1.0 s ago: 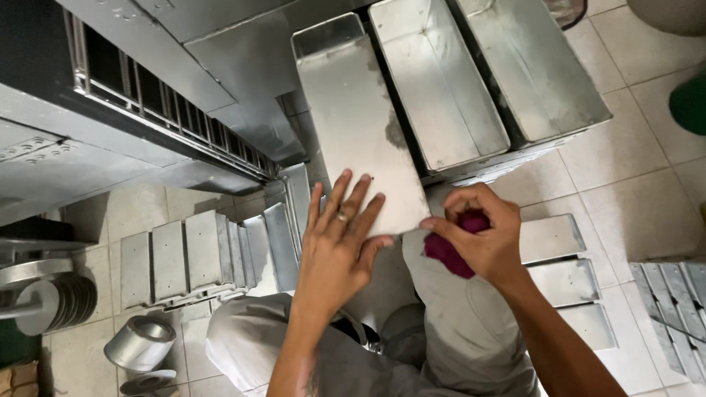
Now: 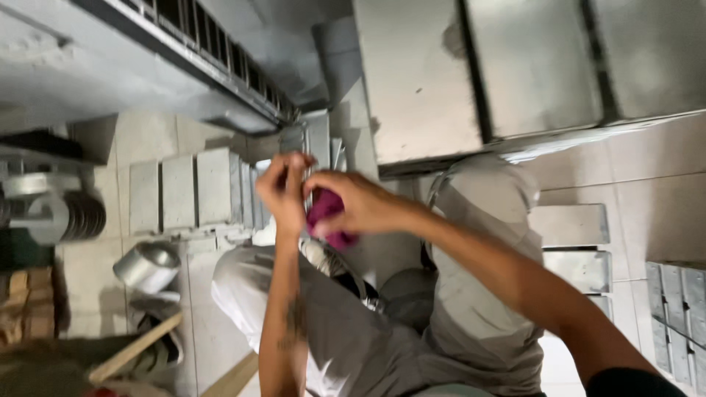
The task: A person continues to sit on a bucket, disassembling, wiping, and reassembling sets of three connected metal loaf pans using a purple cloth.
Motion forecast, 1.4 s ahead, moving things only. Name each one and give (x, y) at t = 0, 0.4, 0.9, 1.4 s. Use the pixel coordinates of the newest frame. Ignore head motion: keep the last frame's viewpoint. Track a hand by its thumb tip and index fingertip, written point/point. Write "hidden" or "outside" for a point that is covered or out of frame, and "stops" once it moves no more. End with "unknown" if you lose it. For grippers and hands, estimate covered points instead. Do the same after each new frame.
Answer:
purple cloth: (329, 218) (335, 198) (333, 192) (327, 181)
plain metal pan lid: (290, 143) (295, 185) (297, 177) (271, 151)
left hand: (302, 159)/(313, 166) (320, 224)/(298, 212) (307, 229)/(297, 216) (247, 205)/(241, 188)
right hand: (317, 231)/(311, 198) (350, 207)/(335, 199) (342, 203)/(340, 203) (320, 177)/(327, 188)

